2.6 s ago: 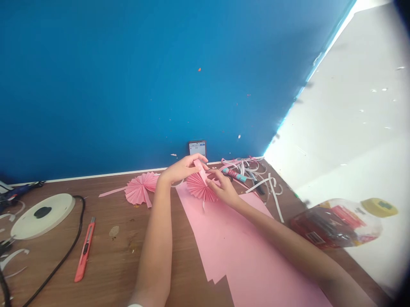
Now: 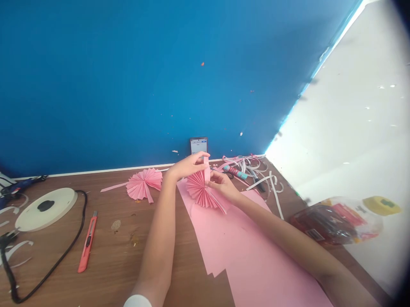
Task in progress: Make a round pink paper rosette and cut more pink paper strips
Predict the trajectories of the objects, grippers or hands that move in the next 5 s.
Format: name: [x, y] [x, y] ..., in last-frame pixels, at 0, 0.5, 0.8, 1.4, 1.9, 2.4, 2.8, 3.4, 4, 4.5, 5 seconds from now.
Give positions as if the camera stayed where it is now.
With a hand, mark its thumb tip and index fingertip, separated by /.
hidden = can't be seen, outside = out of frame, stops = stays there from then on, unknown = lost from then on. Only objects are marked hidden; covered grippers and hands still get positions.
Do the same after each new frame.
pink pleated paper rosette: [204, 188] [206, 185] [209, 183] [213, 180] [214, 179] [211, 179] [212, 182] [214, 185] [213, 185] [213, 182] [214, 179]
left hand: [208, 165]/[211, 158] [210, 164]/[211, 163] [215, 160]/[213, 163] [214, 163]/[213, 165] [214, 167]/[214, 168] [217, 165]/[211, 168] [218, 166]/[210, 168] [222, 171]/[214, 173] [221, 170]/[214, 172] [217, 168]/[212, 170] [214, 166]/[210, 170]
right hand: [206, 181]/[208, 181] [210, 178]/[207, 175] [213, 172]/[212, 174] [219, 166]/[216, 168] [218, 167]/[213, 163] [220, 167]/[220, 157] [224, 164]/[224, 161] [225, 166]/[222, 158] [225, 167]/[220, 167] [227, 166]/[222, 165] [226, 165]/[223, 165]

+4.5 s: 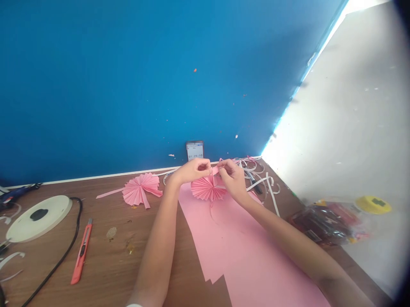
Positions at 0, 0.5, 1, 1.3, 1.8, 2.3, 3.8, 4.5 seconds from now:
pink pleated paper rosette: [209, 186] [210, 183] [209, 180] [207, 180] [206, 179] [206, 178] [206, 171] [204, 174]
left hand: [213, 172]/[208, 174] [210, 170]/[206, 173] [207, 166]/[202, 171] [205, 165]/[199, 169] [203, 164]/[198, 169] [201, 164]/[196, 168] [196, 160]/[191, 164] [195, 163]/[188, 166]
right hand: [223, 169]/[218, 169] [222, 168]/[219, 168] [224, 166]/[218, 167] [225, 166]/[219, 166] [226, 171]/[221, 165] [228, 170]/[222, 164] [232, 167]/[229, 161] [235, 164]/[233, 158]

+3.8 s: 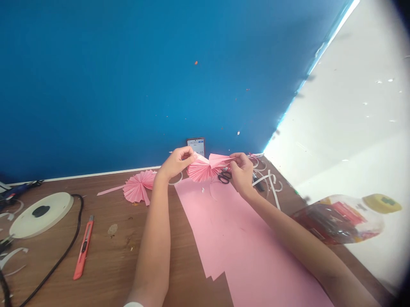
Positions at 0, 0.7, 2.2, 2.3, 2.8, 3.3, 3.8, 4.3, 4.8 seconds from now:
pink pleated paper rosette: [206, 169] [204, 171] [203, 179] [201, 178] [200, 177] [202, 178] [207, 181] [208, 182] [211, 180]
left hand: [196, 157]/[191, 161] [195, 161]/[189, 163] [199, 171]/[199, 172] [197, 169]/[198, 171] [197, 161]/[196, 166] [199, 169]/[202, 161] [202, 173]/[202, 171] [208, 171]/[210, 169] [210, 169]/[215, 165]
right hand: [233, 164]/[230, 158] [236, 162]/[235, 155] [210, 172]/[206, 174] [207, 177]/[206, 182] [211, 177]/[207, 180] [211, 176]/[210, 182] [219, 167]/[212, 160] [217, 165]/[216, 171] [222, 160]/[216, 167]

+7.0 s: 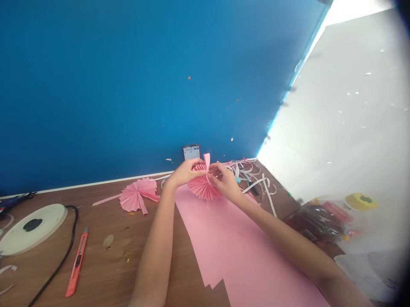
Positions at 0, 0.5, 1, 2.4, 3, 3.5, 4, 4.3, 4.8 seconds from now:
left hand: [208, 171]/[208, 166] [208, 170]/[208, 165] [205, 168]/[202, 160] [202, 183]/[198, 185] [193, 179]/[189, 183] [200, 181]/[197, 184] [206, 175]/[199, 186] [205, 179]/[197, 184] [202, 179]/[202, 174]
right hand: [212, 176]/[208, 169] [208, 176]/[203, 169] [211, 176]/[205, 174] [213, 178]/[209, 180] [221, 180]/[217, 170] [223, 182]/[216, 170] [222, 183]/[213, 173] [220, 182]/[213, 167] [222, 177]/[216, 167]

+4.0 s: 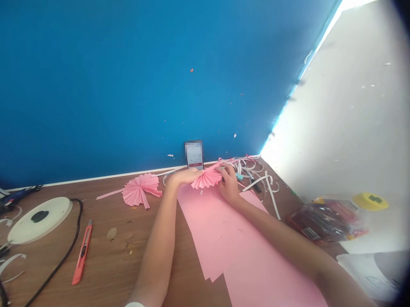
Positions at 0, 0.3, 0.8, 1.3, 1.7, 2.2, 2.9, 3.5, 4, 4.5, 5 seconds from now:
pink pleated paper rosette: [208, 177] [206, 179] [205, 175] [206, 178] [208, 178] [209, 178] [208, 180] [209, 182] [210, 185] [198, 192] [198, 196]
left hand: [207, 171]/[200, 182] [206, 176]/[198, 180] [204, 175]/[203, 171] [204, 180]/[208, 171] [210, 175]/[214, 169] [211, 180]/[210, 180] [211, 182]/[213, 176] [217, 167]/[212, 169] [217, 166]/[213, 169] [213, 170]/[214, 176] [210, 168]/[216, 173]
right hand: [223, 180]/[214, 169] [221, 179]/[215, 164] [223, 174]/[218, 164] [218, 172]/[215, 170] [220, 168]/[217, 160] [223, 161]/[219, 163] [224, 160]/[225, 172] [220, 161]/[217, 158] [220, 162]/[218, 159] [217, 168]/[209, 163] [216, 170]/[204, 166]

